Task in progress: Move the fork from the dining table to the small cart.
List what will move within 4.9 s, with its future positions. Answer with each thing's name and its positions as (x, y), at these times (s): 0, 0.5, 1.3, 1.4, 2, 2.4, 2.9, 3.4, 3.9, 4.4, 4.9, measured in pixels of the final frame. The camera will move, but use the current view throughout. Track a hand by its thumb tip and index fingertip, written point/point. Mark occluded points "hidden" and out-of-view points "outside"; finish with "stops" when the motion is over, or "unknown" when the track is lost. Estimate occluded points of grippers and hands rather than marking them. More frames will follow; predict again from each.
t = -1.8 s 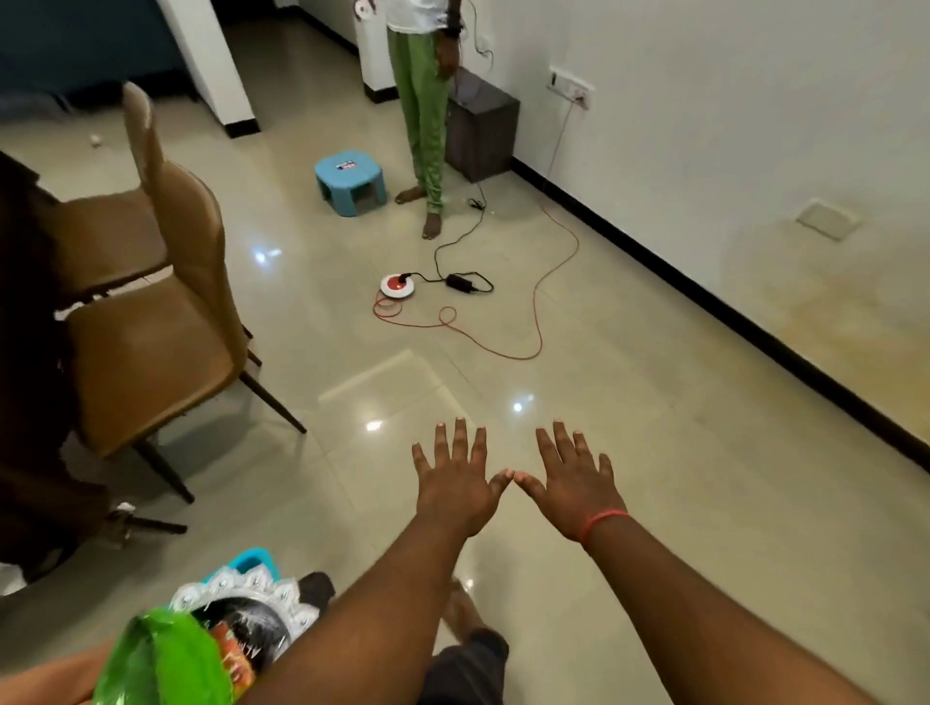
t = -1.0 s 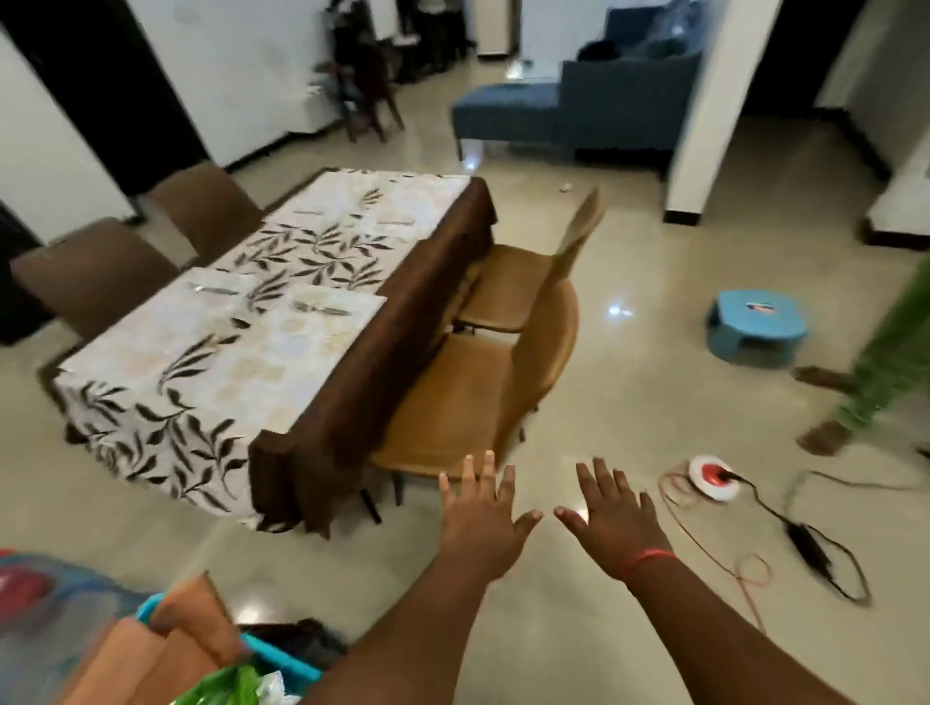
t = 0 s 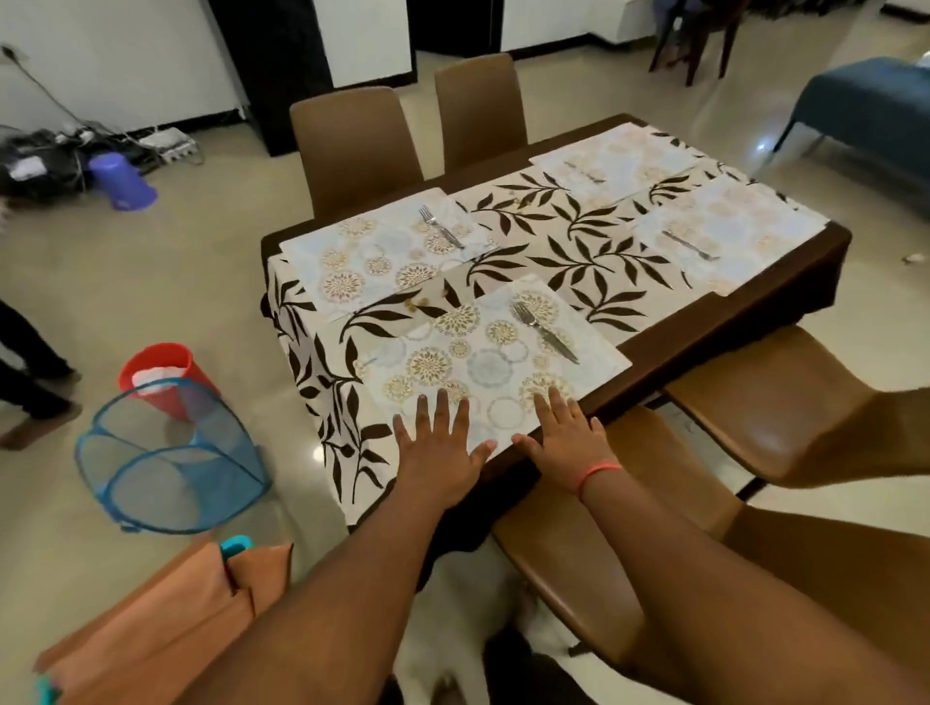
silver fork: (545, 331) (545, 331) (532, 347) (540, 350) (797, 482) outside outside outside outside outside outside
left hand: (489, 437)/(461, 395) (486, 364)/(458, 340) (501, 348)/(481, 336) (512, 339)/(504, 348) (797, 482)/(807, 484) outside outside outside outside outside outside
right hand: (515, 431)/(537, 391) (542, 347)/(548, 329) (538, 366)/(539, 367) (540, 366)/(539, 367) (800, 487)/(800, 505) outside outside outside outside outside outside

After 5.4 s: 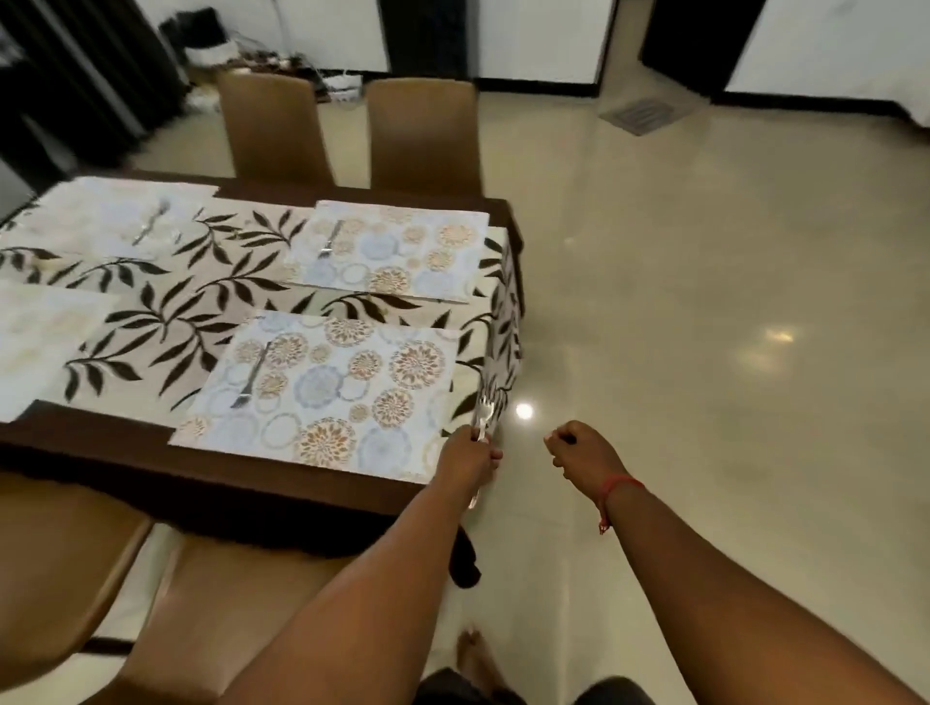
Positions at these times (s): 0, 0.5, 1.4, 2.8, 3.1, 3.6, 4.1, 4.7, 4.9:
silver fork: (482, 433) (290, 397) (295, 495) (336, 307) (339, 298) (380, 233) (481, 176) (554, 96) (535, 83)
silver fork: (253, 375) (253, 375) (284, 403) (336, 315) (338, 306) (378, 240) (478, 183) (551, 103) (532, 90)
silver fork: (330, 238) (330, 238) (330, 238) (328, 249) (340, 253) (391, 224) (475, 184) (550, 104) (532, 91)
left hand: (481, 453)/(490, 445) (301, 412)/(306, 405) (311, 492)/(308, 483) (348, 311)/(355, 304) (345, 299)/(353, 294) (380, 235)/(395, 240) (488, 185)/(502, 183) (557, 97)/(564, 105) (536, 85)/(543, 92)
right hand: (547, 443)/(550, 453) (352, 363)/(363, 367) (278, 399)/(285, 398) (331, 229)/(323, 232) (345, 247)/(350, 247) (400, 222)/(402, 219) (493, 182)/(500, 181) (574, 103)/(574, 105) (557, 84)/(555, 85)

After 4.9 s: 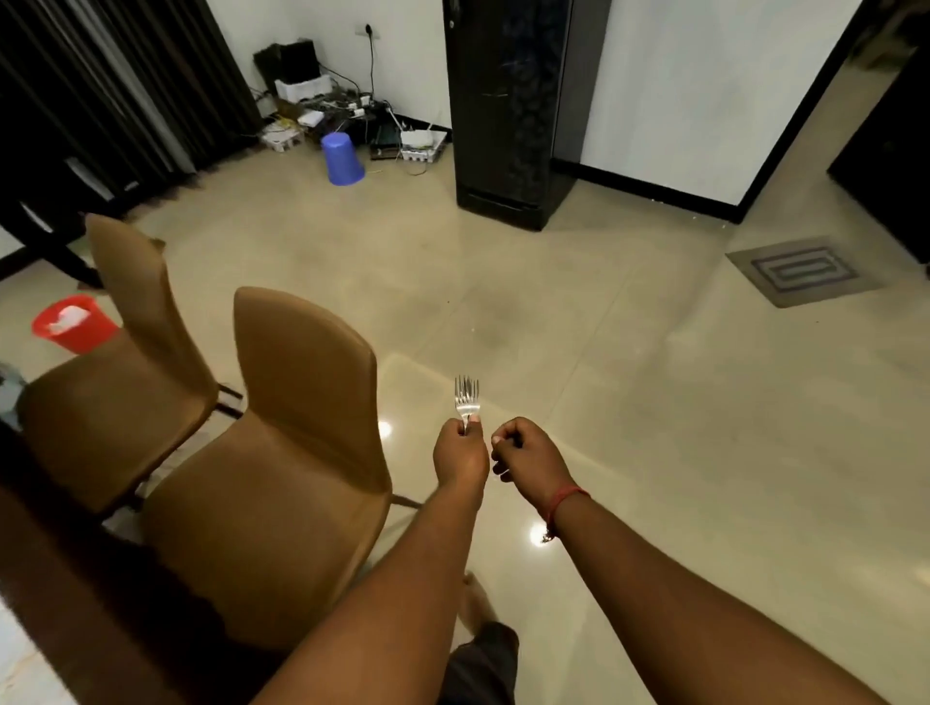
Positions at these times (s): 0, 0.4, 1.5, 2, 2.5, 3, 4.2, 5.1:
silver fork: (468, 413) (496, 267) (279, 138) (153, 135) (6, 167) outside outside outside
silver fork: (468, 413) (496, 267) (279, 138) (153, 135) (6, 167) outside outside outside
silver fork: (468, 413) (495, 254) (276, 125) (149, 120) outside outside outside outside
left hand: (471, 416)/(477, 438) (494, 272)/(499, 290) (278, 141)/(290, 148) (156, 138)/(169, 143) (18, 172)/(28, 169) outside outside outside
right hand: (501, 444)/(496, 448) (514, 266)/(507, 273) (297, 133)/(300, 140) (175, 125)/(182, 130) (26, 153)/(37, 158) outside outside outside

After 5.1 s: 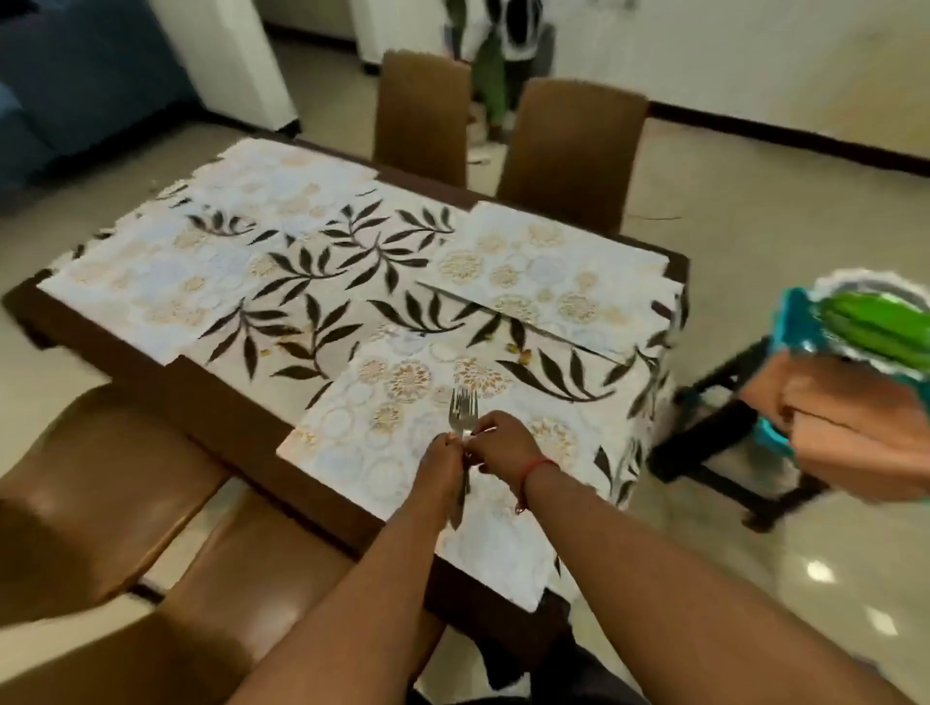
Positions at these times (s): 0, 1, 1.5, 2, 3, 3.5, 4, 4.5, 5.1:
silver fork: (461, 433) outside hidden outside outside outside (912, 286) (903, 293) hidden
silver fork: (461, 433) outside hidden outside outside outside (912, 286) (903, 293) hidden
silver fork: (461, 433) outside hidden outside outside outside (912, 286) (903, 293) hidden
silver fork: (465, 433) outside outside outside outside outside (889, 300) (880, 307) hidden
left hand: (453, 441)/(468, 450) outside unknown
right hand: (465, 445)/(472, 438) outside outside outside outside outside outside outside/(927, 304) outside

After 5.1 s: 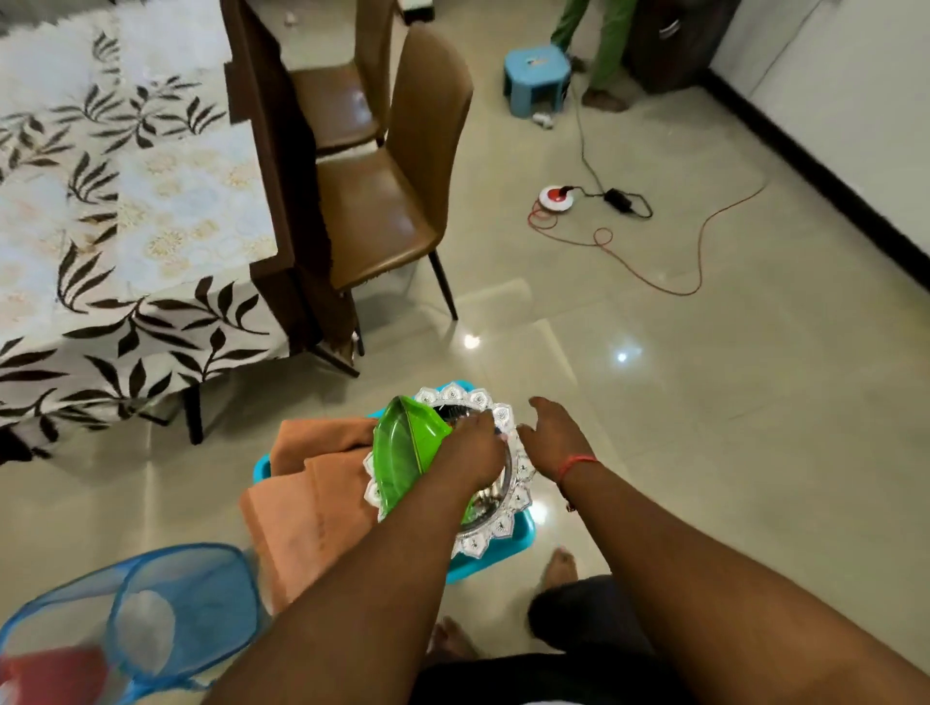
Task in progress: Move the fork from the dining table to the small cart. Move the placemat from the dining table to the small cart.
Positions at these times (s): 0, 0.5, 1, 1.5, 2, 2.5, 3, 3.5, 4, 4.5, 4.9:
white placemat with gold circles: (196, 211) (196, 211) (196, 211) (196, 211) (196, 211) (196, 211) (196, 211) (205, 204) (211, 216) (205, 245) (209, 157)
left hand: (503, 433)/(492, 420) (654, 339)/(617, 292) (651, 228)/(609, 211) (503, 124)/(463, 124) (379, 127)/(339, 145) (248, 181)/(212, 204) (185, 240)/(164, 268) (166, 277)/(163, 302) (171, 289)/(169, 316) (121, 321)/(124, 328) (118, 209)/(111, 211)
right hand: (522, 428)/(532, 404) (668, 339)/(680, 294) (661, 224)/(663, 200) (505, 121)/(499, 103) (376, 119)/(355, 111) (256, 171)/(239, 160) (207, 173)/(197, 158) (193, 139)/(195, 124) (192, 139)/(209, 130) (214, 161)/(222, 156) (266, 74)/(261, 75)

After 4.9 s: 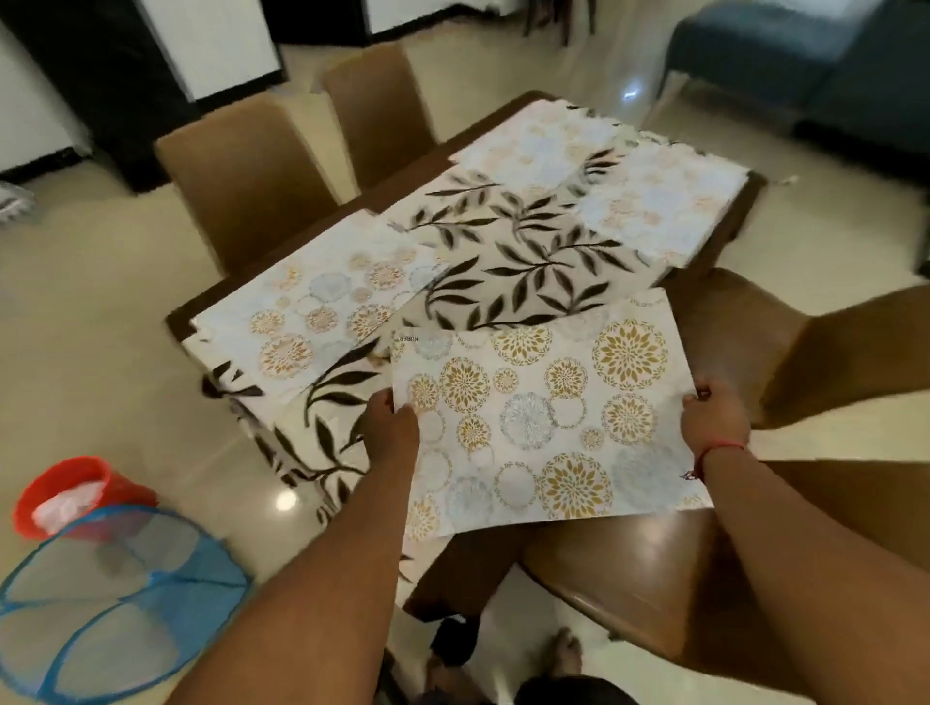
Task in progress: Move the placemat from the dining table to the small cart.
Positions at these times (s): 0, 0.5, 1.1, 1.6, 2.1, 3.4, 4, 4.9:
white placemat with gold circles: (535, 422) outside outside outside outside (826, 95) (707, 148) (679, 179)
left hand: (404, 409)/(403, 395) (838, 410)/(837, 391) outside outside outside (808, 107)/(787, 105) (734, 171)/(722, 179) (732, 192)/(732, 202)
right hand: (694, 398)/(687, 389) outside outside outside outside (841, 76)/(836, 77) (701, 119)/(689, 123) (645, 139)/(624, 140)

